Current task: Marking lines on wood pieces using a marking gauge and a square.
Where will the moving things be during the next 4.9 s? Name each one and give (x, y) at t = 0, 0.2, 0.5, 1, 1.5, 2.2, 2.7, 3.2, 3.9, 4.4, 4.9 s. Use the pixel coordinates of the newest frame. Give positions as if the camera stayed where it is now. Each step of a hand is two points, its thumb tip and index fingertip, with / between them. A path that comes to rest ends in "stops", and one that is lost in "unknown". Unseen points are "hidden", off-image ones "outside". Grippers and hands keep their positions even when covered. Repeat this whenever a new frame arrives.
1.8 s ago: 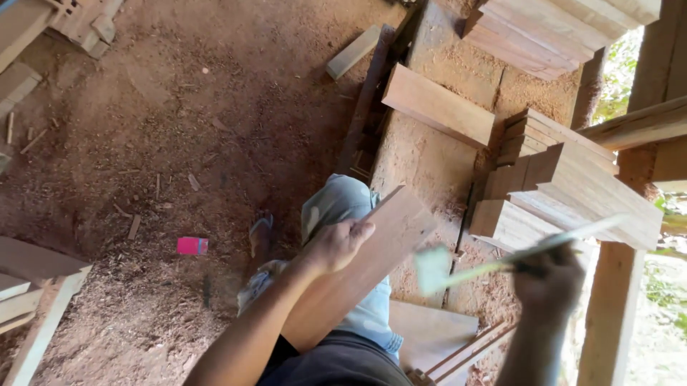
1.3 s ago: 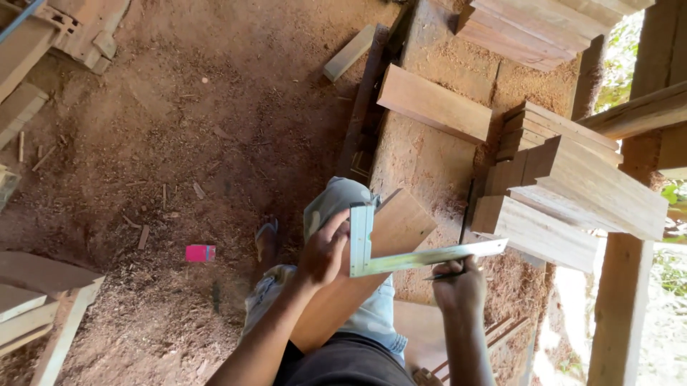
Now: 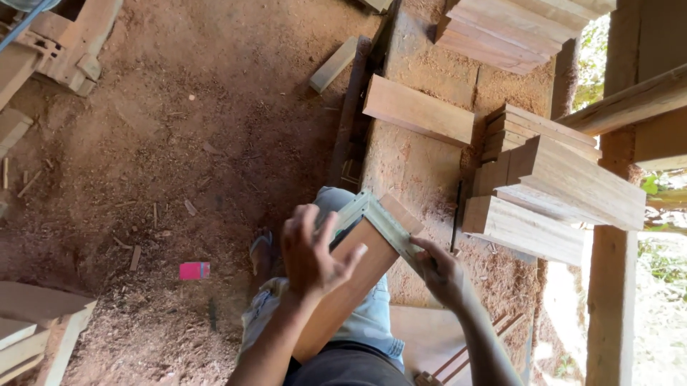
reddish wooden board with a small knot: (352, 273) (357, 273) (357, 274) (347, 275) (332, 294) stops
metal try square: (392, 231) (389, 232) (392, 236) (397, 245) (388, 288) (393, 292) (394, 291) (395, 299) (393, 294) stops
black pencil with a yellow end: hidden hidden hidden (437, 248) (430, 291) (432, 294) (432, 293) (494, 286) (434, 256) (420, 268) (432, 250)
left hand: (357, 241)/(331, 213) (380, 277)/(356, 222) (386, 285)/(362, 222) (373, 284)/(367, 223) (366, 321)/(357, 245) (366, 319)/(355, 245) (366, 318)/(357, 245) (362, 314)/(359, 245) (357, 305)/(359, 246) (356, 306)/(357, 248) (361, 312)/(357, 246)
right hand: (418, 251)/(411, 238) (422, 252)/(413, 239) (430, 239)/(431, 220) (409, 255)/(415, 247) (409, 292)/(412, 272) (415, 301)/(416, 272) (415, 300)/(416, 272) (497, 272)/(500, 245) (437, 246)/(421, 243) (409, 263)/(406, 259) (422, 256)/(418, 245)

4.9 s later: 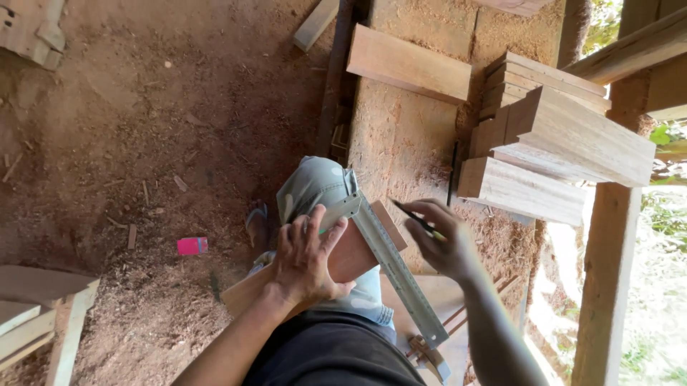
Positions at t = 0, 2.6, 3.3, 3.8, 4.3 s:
reddish wooden board with a small knot: (318, 265) (329, 272) (320, 281) (383, 202) (406, 178)
metal try square: (390, 258) (484, 385) hidden hidden hidden
black pencil with a yellow end: (418, 220) (514, 329) (441, 298) hidden hidden
left hand: (350, 283)/(343, 217) (338, 302)/(325, 232) (311, 280)/(302, 257) (385, 220)/(375, 202) (393, 204)/(407, 199)
right hand: (408, 226)/(403, 215) (483, 325)/(500, 325) (428, 320)/(432, 319) (419, 271)/(425, 231) (434, 224)/(427, 215)

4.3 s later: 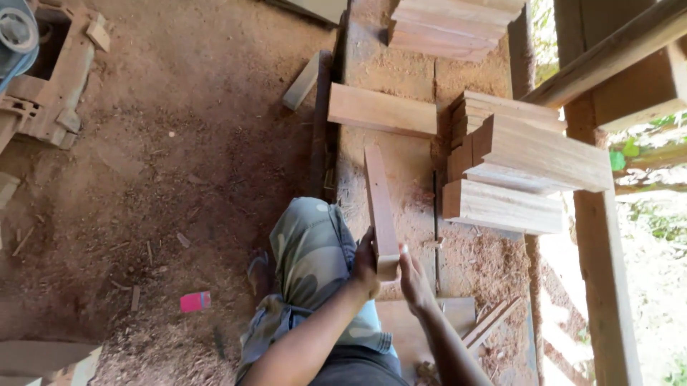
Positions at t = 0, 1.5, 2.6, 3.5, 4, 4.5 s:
reddish wooden board with a small knot: (381, 209) (381, 219) (375, 218) (376, 220) (379, 214) (378, 222)
wooden twin-rod marking gauge: (472, 339) (470, 252) (404, 246) (401, 248) (397, 217) (397, 224)
left hand: (371, 234)/(385, 228) (366, 230)/(378, 231) (365, 231)/(384, 237) (369, 229)/(388, 239) stops
right hand: (412, 248)/(408, 242) (466, 274)/(475, 251) (399, 263)/(407, 236) (397, 254)/(403, 231) (397, 236)/(404, 213) (393, 229)/(401, 208)

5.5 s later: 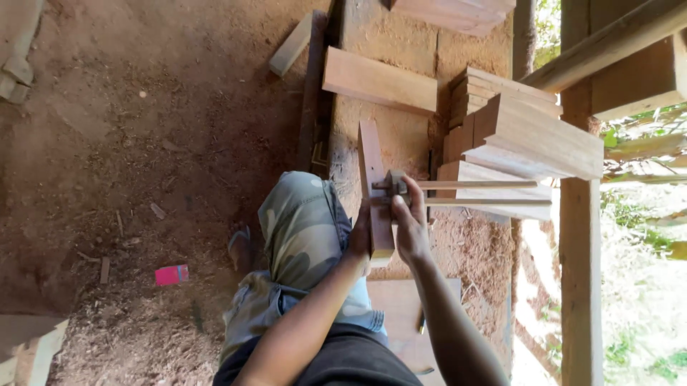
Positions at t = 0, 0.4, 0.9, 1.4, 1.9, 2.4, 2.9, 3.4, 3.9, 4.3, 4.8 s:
wooden twin-rod marking gauge: (398, 190) (405, 234) (397, 211) (402, 237) (400, 222) (398, 213) (398, 209) (394, 187) (388, 166) (392, 176) (390, 169)
left hand: (361, 199)/(382, 203) (365, 199)/(387, 213) (368, 203)/(389, 224) (373, 204)/(388, 228) (369, 206)/(389, 225) (366, 204)/(388, 219) (364, 201)/(387, 213) (373, 205)/(362, 210) (371, 211)/(373, 220) stops
right hand: (394, 197)/(402, 176) (410, 246)/(417, 218) (396, 222)/(403, 200) (395, 238)/(403, 214) (394, 233)/(403, 211) (391, 226)/(399, 203) (398, 212)/(406, 191) (393, 198)/(407, 173) (387, 175)/(394, 155) (391, 187)/(398, 168) (387, 180)/(393, 160)

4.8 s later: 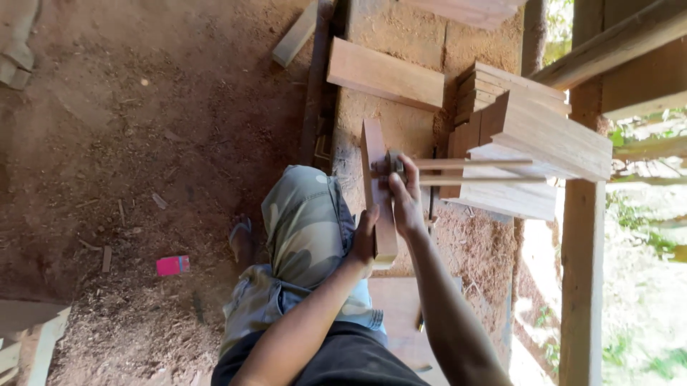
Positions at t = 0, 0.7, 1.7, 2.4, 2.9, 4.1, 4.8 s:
reddish wooden board with a small knot: (378, 193) (378, 197) (379, 200) (379, 190) (378, 196) (376, 203) (379, 207)
wooden twin-rod marking gauge: (395, 169) (405, 203) (401, 214) (400, 183) (401, 207) (400, 203) (400, 192)
left hand: (376, 211)/(375, 220) (369, 212)/(372, 223) (367, 210)/(380, 226) (369, 214)/(379, 226) (366, 204)/(382, 217) (381, 209)/(386, 227) (375, 219)/(389, 225)
right hand: (392, 181)/(399, 160) (409, 214)/(417, 190) (394, 211)/(404, 189) (390, 194)/(401, 176) (391, 207)/(400, 184) (399, 210)/(404, 190) (397, 191)/(402, 174)

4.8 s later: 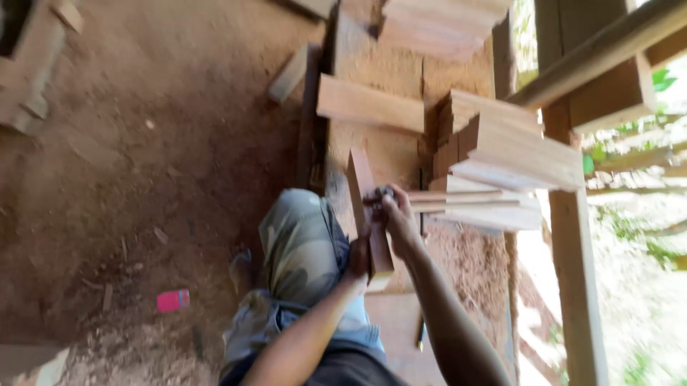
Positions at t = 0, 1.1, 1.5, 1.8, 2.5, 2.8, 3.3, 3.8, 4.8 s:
reddish wooden board with a small knot: (369, 218) (374, 239) (376, 244) (377, 242) (375, 239) (376, 238) (379, 243) stops
wooden twin-rod marking gauge: (386, 200) (404, 204) (386, 206) (385, 196) (383, 192) (385, 190) (384, 187) (393, 218) (397, 220)
left hand: (366, 229)/(381, 234) (377, 228)/(353, 231) (381, 230)/(361, 222) (388, 233)/(368, 223) (388, 232)/(366, 219) (389, 233)/(367, 221) (382, 234)/(363, 224) (391, 231)/(366, 220) (398, 229)/(372, 220)
right hand: (383, 199)/(387, 184) (410, 211)/(419, 194) (385, 214)/(389, 194) (384, 204)/(389, 186) (384, 202)/(389, 186) (383, 202)/(389, 185) (380, 191)/(385, 173) (394, 225)/(400, 202) (392, 218)/(397, 199)

